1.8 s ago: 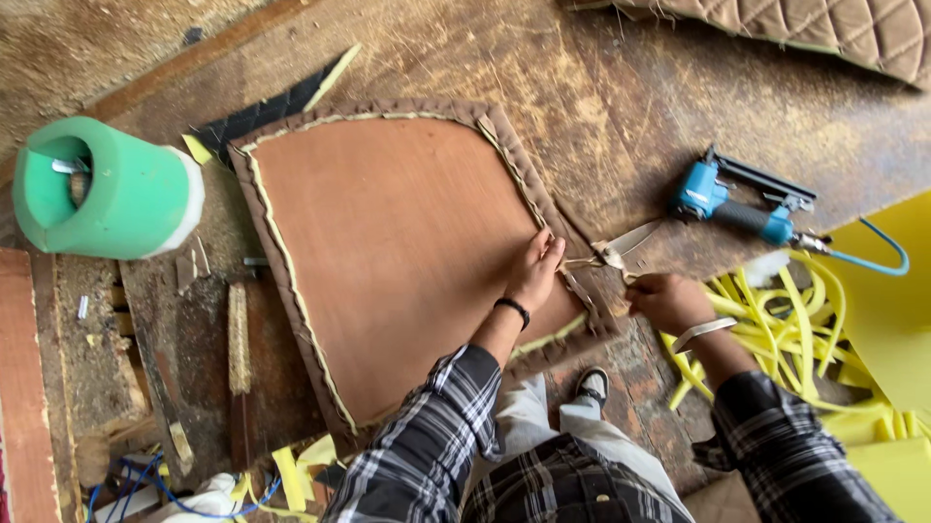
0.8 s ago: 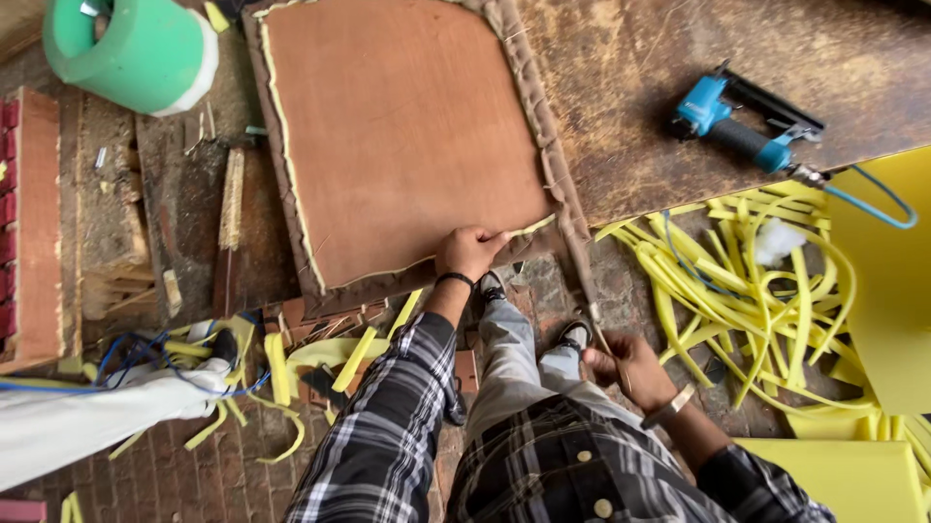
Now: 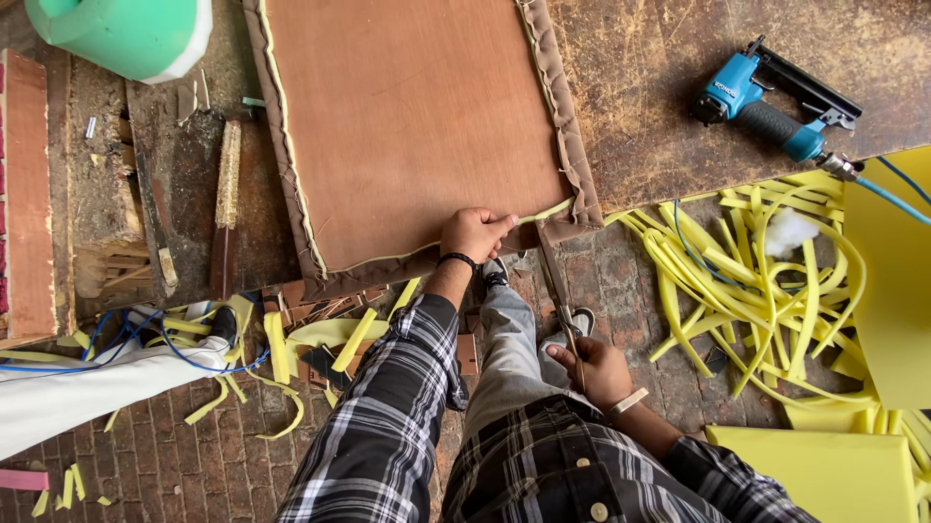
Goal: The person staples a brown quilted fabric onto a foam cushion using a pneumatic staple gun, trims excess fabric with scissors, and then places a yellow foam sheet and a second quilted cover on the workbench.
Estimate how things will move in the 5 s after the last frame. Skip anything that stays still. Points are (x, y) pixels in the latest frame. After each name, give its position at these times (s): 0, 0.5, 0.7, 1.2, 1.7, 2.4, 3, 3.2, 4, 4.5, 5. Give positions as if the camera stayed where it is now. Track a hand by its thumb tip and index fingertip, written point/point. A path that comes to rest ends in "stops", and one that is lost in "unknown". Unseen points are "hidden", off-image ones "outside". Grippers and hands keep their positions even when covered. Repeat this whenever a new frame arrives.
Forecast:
large metal scissors: (563, 311) (585, 284) (575, 259) (580, 281) (609, 294) (641, 315) (645, 306) (647, 304) (610, 289) (488, 256) (306, 237)
left hand: (512, 220)/(501, 236) (501, 216)/(495, 236) (500, 216)/(493, 234) (505, 220)/(496, 235) (568, 228)/(573, 215) (630, 220)/(627, 197) (629, 196)/(625, 176) (640, 210)/(637, 179) (490, 176)/(489, 174) (315, 225)/(316, 222) (317, 236)/(308, 219)
right hand: (552, 349)/(565, 364) (601, 325)/(620, 331) (604, 296)/(622, 298) (589, 323)/(601, 347) (630, 342)/(627, 369) (673, 354)/(645, 381) (695, 343)/(659, 381) (702, 338)/(663, 379) (619, 347)/(630, 363) (516, 309)/(522, 309) (327, 287)/(337, 283)

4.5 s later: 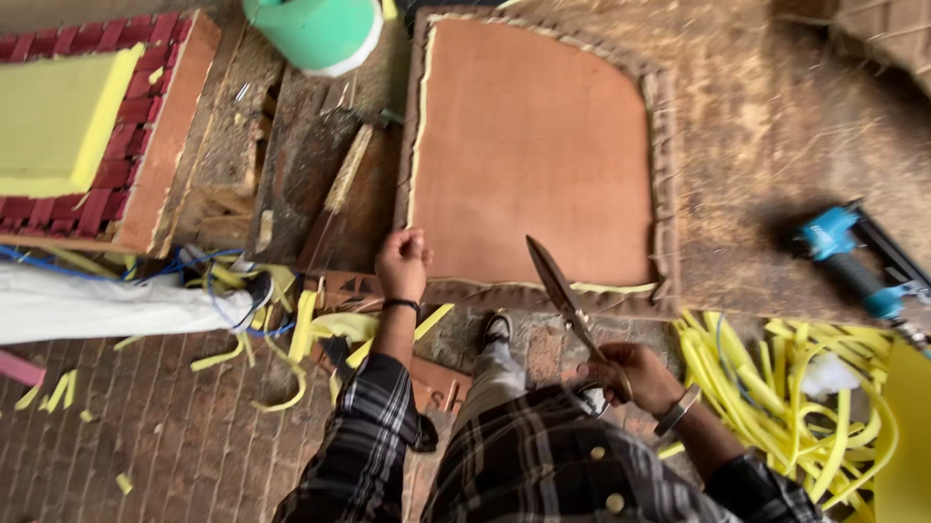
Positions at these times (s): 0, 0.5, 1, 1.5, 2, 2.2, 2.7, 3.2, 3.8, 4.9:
large metal scissors: (572, 312) (410, 246) (397, 228) (482, 266) (554, 331) (529, 339) (513, 308) (568, 388) (547, 398) (549, 353)
brown quilted cushion panel with plywood back: (535, 163) (535, 163) (535, 163) (532, 174) (544, 178) (555, 180) (574, 169) (575, 164) (586, 157) (577, 152)
left hand: (423, 238)/(424, 235) (422, 248)/(413, 231) (407, 224)/(405, 222) (392, 244)/(385, 243) (469, 268)/(467, 238) (470, 245)/(472, 244) (500, 236)/(497, 238) (504, 272)/(506, 271) (535, 295)/(532, 289) (539, 261)/(537, 263)
right hand: (588, 369)/(589, 372) (416, 294)/(422, 294) (411, 275)/(415, 262) (473, 305)/(482, 311) (538, 371)/(566, 380) (523, 375)/(551, 375) (503, 333)/(526, 341) (533, 418)/(558, 441) (524, 427)/(546, 444) (535, 387)/(558, 407)

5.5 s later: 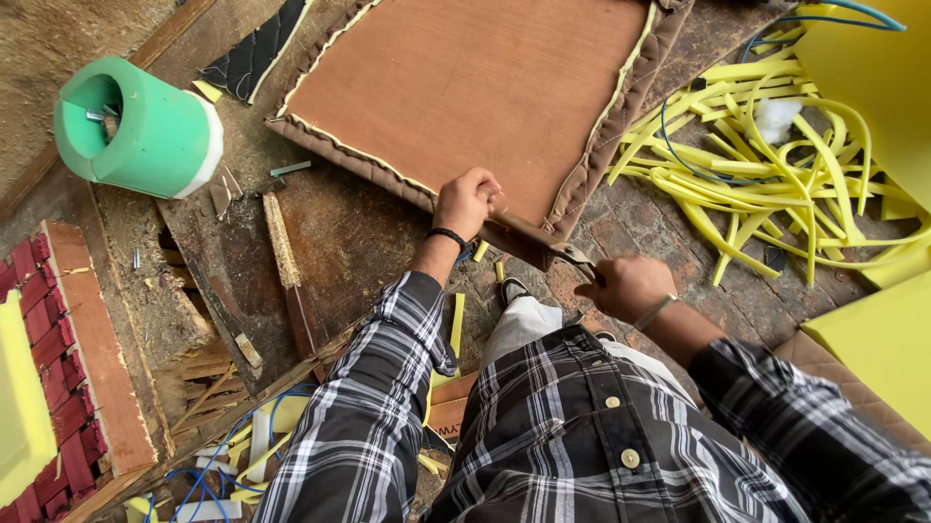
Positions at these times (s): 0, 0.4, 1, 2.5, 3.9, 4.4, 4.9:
large metal scissors: (561, 251) (589, 266) (579, 255) (457, 237) (294, 220) stops
brown quilted cushion panel with plywood back: (477, 87) (484, 92) (481, 90) (456, 116) (457, 119) (442, 107) (446, 103)
blue pneumatic staple gun: (747, 3) (747, 3) (747, 3) (747, 3) (740, 22) (712, 63) (696, 95)
left hand: (494, 184)/(495, 190) (496, 224)/(489, 223) (484, 221)/(482, 220) (314, 216)/(313, 224) (396, 187)/(370, 167) (557, 129)/(486, 102) (560, 120)/(490, 93)
right hand: (574, 292)/(606, 290) (595, 307)/(622, 309) (599, 295)/(628, 294) (479, 268)/(509, 274) (701, 22)/outside (700, 13)/(718, 15) (708, 45)/(719, 48)

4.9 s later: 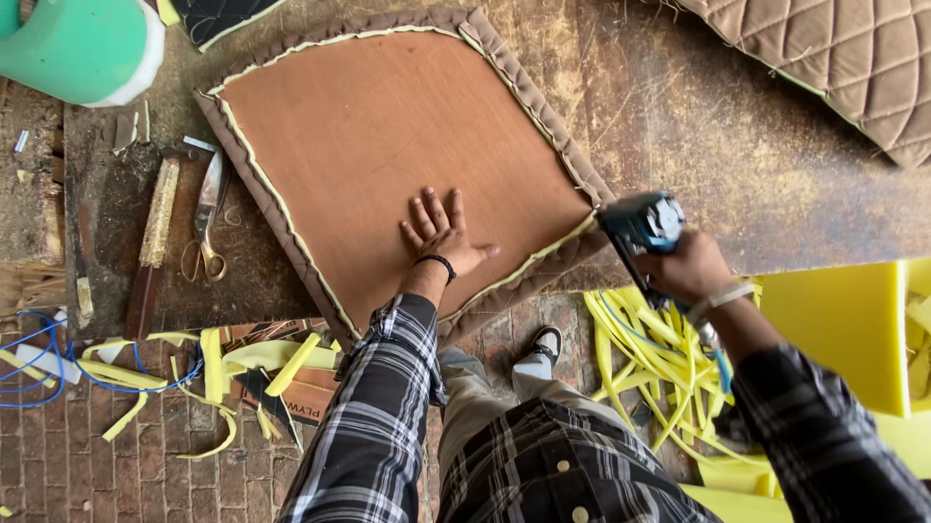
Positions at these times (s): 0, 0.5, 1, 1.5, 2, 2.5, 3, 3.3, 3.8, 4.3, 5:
brown quilted cushion panel with plywood back: (404, 174) (403, 178) (407, 167) (403, 172) (412, 174) (461, 176) (476, 220) (483, 192) (493, 204) (519, 174) (535, 155)
blue pneumatic staple gun: (647, 244) (650, 257) (615, 304) (535, 327) (531, 344) (585, 362) (577, 391) (633, 353) (585, 345) (567, 432) (556, 399)
left hand: (497, 247)/(451, 184) (501, 249)/(453, 187) (391, 256)/(376, 226) (387, 289)/(339, 256) (398, 287)/(360, 251) (442, 327)/(454, 289) (292, 231)/(274, 198) (282, 266)/(286, 252) (419, 351)/(416, 359) (502, 335)/(500, 339) (513, 274)/(520, 205)
right hand: (641, 259)/(651, 263) (628, 263)/(646, 257) (584, 331)/(590, 332) (490, 355)/(514, 355) (466, 366)/(489, 362) (505, 382)/(519, 377) (516, 410)/(535, 419) (566, 371)/(584, 382) (520, 366)/(527, 366) (527, 437)/(540, 434) (536, 406)/(545, 414)

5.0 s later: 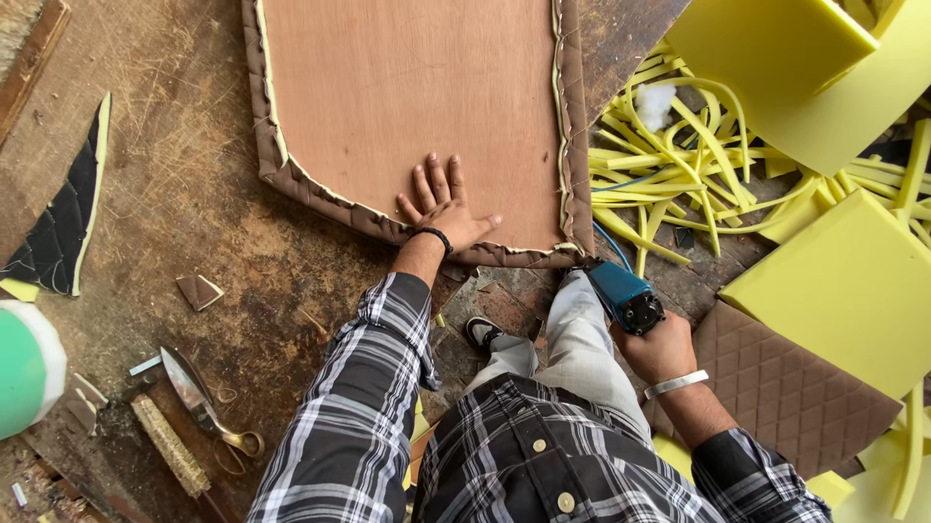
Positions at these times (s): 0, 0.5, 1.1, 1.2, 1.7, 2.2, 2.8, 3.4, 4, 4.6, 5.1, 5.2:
brown quilted cushion panel with plywood back: (422, 94) (430, 87) (407, 81) (420, 93) (423, 93) (496, 97) (466, 93) stops
blue pneumatic staple gun: (626, 298) (637, 299) (670, 317) (691, 313) (685, 266) (570, 292) (524, 256) (548, 176) (542, 165) (433, 224) (207, 331) (180, 343)
left hand: (496, 222)/(450, 155) (498, 231)/(456, 149) (509, 281)/(491, 198) (541, 279)/(509, 197) (541, 191)/(506, 153) (456, 276)/(460, 282) (432, 284)/(437, 284) (420, 262)/(424, 270) (367, 291)/(323, 283) (342, 281)/(350, 268) (182, 329)/(209, 323) (165, 338)/(160, 352)
right hand: (615, 323)/(629, 323) (625, 325)/(635, 323) (659, 344)/(666, 340) (671, 349)/(677, 344) (666, 294)/(673, 304) (566, 332)/(584, 314) (515, 279)/(531, 282) (539, 214)/(529, 157) (543, 210)/(520, 164) (445, 251)/(437, 208) (322, 334)/(319, 320) (383, 297)/(385, 295)

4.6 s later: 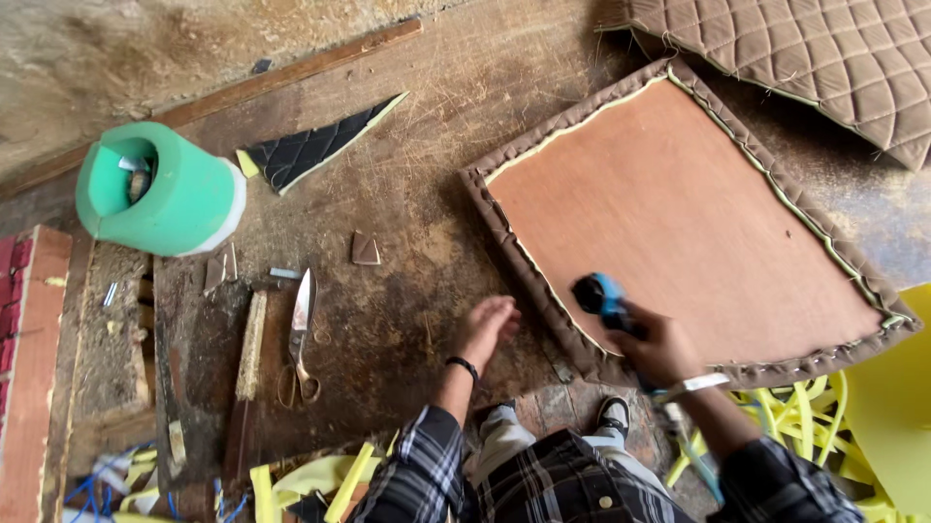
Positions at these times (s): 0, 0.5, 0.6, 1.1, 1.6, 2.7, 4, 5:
brown quilted cushion panel with plywood back: (684, 230) (684, 230) (684, 230) (638, 240) (719, 273) outside outside outside
blue pneumatic staple gun: (614, 312) (374, 278) (347, 273) (334, 258) (334, 258) hidden hidden hidden
left hand: (508, 308)/(513, 303) (361, 266)/(375, 274) (344, 263)/(327, 271) (481, 230)/(475, 228) (591, 268)/(616, 243) outside (747, 510)/(740, 498) outside
right hand: (613, 338)/(621, 303) (466, 336)/(465, 325) (520, 341)/(517, 342) (597, 348)/(596, 354) (698, 441)/(729, 473) outside outside outside

